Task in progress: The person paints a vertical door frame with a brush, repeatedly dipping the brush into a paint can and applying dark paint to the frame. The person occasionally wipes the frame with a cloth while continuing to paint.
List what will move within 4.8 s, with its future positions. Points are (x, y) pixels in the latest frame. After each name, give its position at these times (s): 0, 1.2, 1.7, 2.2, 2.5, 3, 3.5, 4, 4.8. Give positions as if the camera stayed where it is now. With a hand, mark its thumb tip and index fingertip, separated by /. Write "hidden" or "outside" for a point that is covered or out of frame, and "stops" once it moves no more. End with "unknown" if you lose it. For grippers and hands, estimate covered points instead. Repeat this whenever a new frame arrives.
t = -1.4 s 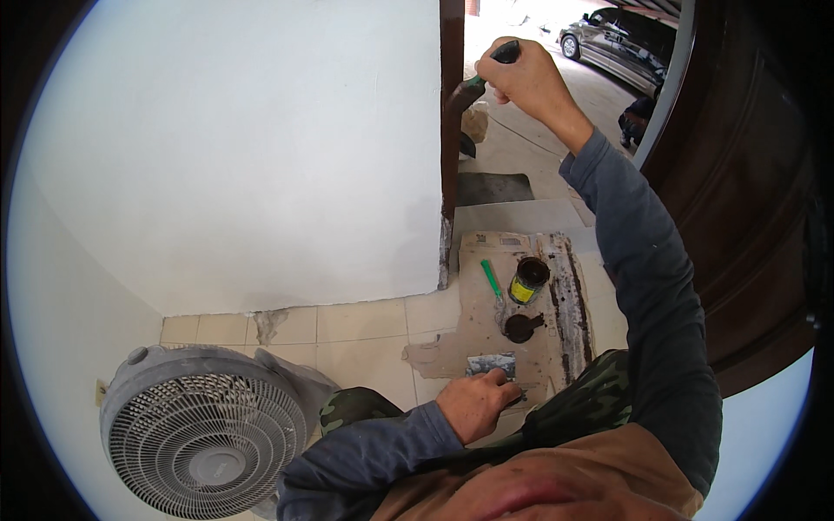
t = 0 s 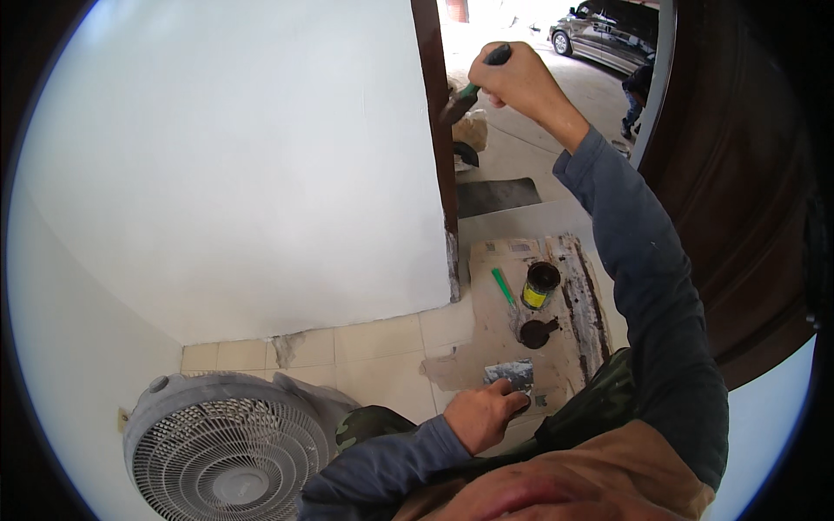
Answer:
green-handled paintbrush: (468, 92) (554, 261) (541, 264) (543, 268) (560, 278) (560, 283) (561, 290) (575, 286) (567, 282)
dark cloth: (520, 405) (467, 421) (486, 412) (458, 385) (404, 370) (410, 381) (436, 388) (398, 381) (375, 387)
left hand: (506, 414)/(522, 402) (480, 420)/(474, 414) (489, 422)/(494, 403) (470, 389)/(458, 380) (414, 372)/(401, 361) (421, 389)/(408, 373) (448, 401)/(444, 381) (402, 386)/(404, 370) (386, 377)/(364, 370)
right hand: (467, 68)/(480, 78) (552, 253)/(557, 252) (540, 270)/(544, 263) (541, 271)/(544, 267) (564, 274)/(563, 273) (572, 293)/(562, 287) (571, 297)/(567, 288) (572, 285)/(573, 287) (577, 273)/(574, 277)

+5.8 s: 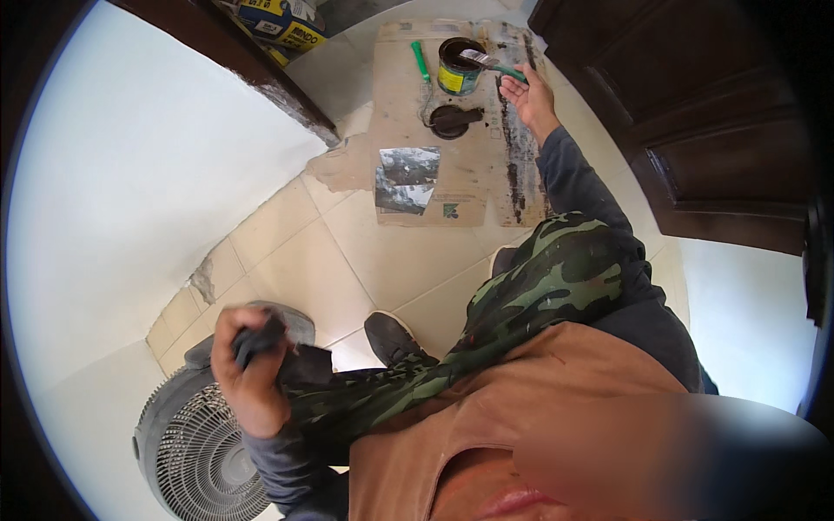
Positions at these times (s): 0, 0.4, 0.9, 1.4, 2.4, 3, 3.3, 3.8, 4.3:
green-handled paintbrush: (495, 66) (466, 73) (432, 76) (430, 87) outside (343, 88) (319, 86) (340, 126) (334, 127)
dark cloth: (267, 345) hidden hidden hidden (315, 363) (356, 385) (365, 382) stops
paint-stained cardboard sheet: (446, 135) (441, 136) (434, 129) (473, 122) (407, 156) stops
left hand: (278, 338)/(262, 309) (378, 226)/(370, 194) (372, 258)/(369, 224) (324, 244)/(329, 223) (334, 361)/(321, 343) (382, 387)/(360, 376) (379, 381)/(359, 369) stops
right hand: (525, 65)/(512, 69) (460, 86)/(461, 81) (418, 102)/(421, 94) (412, 119)/(419, 110) outside (375, 96)/(357, 84) (350, 100)/(335, 88) (360, 137)/(351, 127) (348, 138)/(339, 125)

